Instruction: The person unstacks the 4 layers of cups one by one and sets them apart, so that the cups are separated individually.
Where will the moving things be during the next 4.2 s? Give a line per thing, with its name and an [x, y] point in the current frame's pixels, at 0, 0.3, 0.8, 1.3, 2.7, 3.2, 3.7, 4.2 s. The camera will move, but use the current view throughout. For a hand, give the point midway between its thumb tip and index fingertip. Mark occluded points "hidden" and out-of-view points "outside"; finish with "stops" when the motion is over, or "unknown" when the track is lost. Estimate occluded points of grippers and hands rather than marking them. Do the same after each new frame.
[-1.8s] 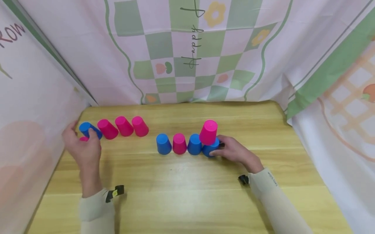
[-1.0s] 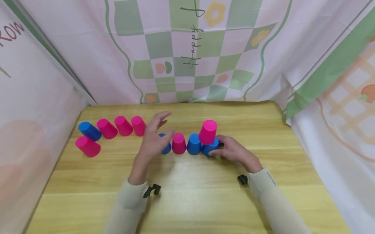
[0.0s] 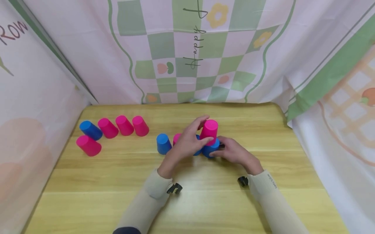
pink plastic cup: [209, 131] [206, 130] [169, 120] [141, 123] [108, 141] stops
left hand: [219, 127] [216, 125] [178, 115] [148, 117] [113, 136] [112, 138] [111, 137] [110, 131]

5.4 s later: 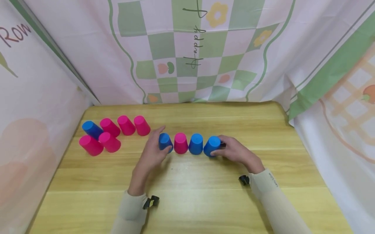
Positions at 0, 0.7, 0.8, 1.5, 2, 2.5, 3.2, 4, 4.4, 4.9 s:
blue plastic cup: [166, 142] [166, 142] [166, 142] [159, 141] [149, 141] [135, 139] [132, 139] [128, 139] [128, 138] [123, 137]
left hand: [176, 137] [176, 139] [176, 139] [167, 138] [157, 137] [141, 135] unknown

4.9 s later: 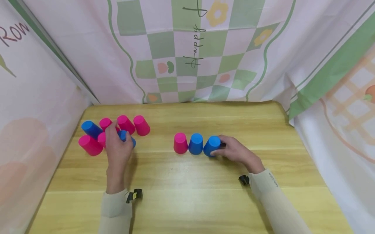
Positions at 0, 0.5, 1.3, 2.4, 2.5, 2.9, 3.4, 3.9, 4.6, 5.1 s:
pink plastic cup: [180, 143] [180, 143] [181, 143] [171, 142] [169, 142] [153, 138] [143, 136] [141, 137] stops
left hand: [132, 126] [167, 129] [190, 140] [179, 139] [176, 139] [161, 135] [151, 132] [148, 133] [148, 133] [153, 128]

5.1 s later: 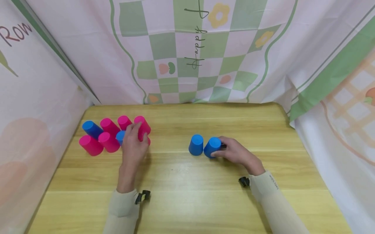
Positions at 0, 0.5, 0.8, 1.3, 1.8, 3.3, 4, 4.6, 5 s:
blue plastic cup: [196, 145] [196, 145] [196, 145] [198, 145] [197, 146] [134, 155] [118, 156] [119, 157] [115, 157]
left hand: [153, 129] [192, 133] [206, 140] [208, 141] [207, 141] [141, 150] [124, 152] [124, 153] [122, 147]

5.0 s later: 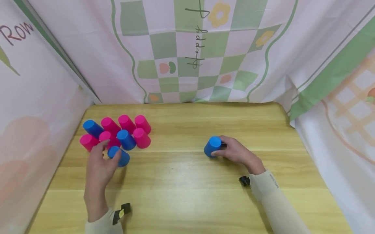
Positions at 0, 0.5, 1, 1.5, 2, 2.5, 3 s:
blue plastic cup: [213, 146] [213, 146] [210, 146] [211, 146] [196, 147] [164, 151] [138, 152]
left hand: [122, 146] [169, 141] [219, 139] [223, 142] [206, 140] [173, 144] [147, 147]
right hand: [219, 150] [218, 150] [217, 149] [224, 144] [232, 139] [230, 140] [228, 141]

